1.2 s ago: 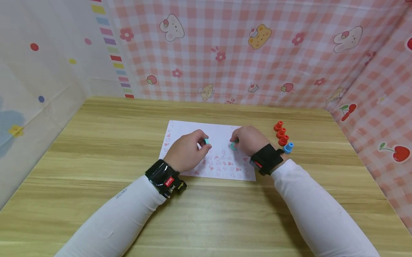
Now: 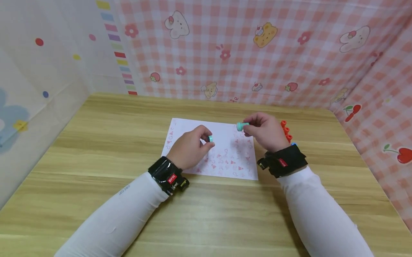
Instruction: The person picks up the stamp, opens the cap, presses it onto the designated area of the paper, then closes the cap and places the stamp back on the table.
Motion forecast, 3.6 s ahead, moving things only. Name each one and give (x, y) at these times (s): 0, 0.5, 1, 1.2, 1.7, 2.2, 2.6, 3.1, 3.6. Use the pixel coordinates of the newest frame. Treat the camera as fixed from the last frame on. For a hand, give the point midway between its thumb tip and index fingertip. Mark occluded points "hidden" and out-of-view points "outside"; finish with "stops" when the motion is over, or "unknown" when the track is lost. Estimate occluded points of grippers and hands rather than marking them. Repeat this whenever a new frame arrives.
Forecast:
mint green stamp: (241, 126) (227, 138) (223, 142) (222, 143) (221, 144) (219, 144) (219, 145) (228, 139) (252, 120)
mint green stamp cap: (211, 138) (215, 140) (217, 142) (218, 143) (217, 144) (216, 145) (215, 145) (225, 141) (251, 123)
left hand: (212, 139) (216, 140) (218, 142) (219, 143) (219, 144) (218, 145) (218, 145) (218, 144) (202, 139)
right hand: (240, 126) (227, 138) (223, 141) (222, 142) (220, 142) (219, 143) (217, 144) (227, 137) (249, 119)

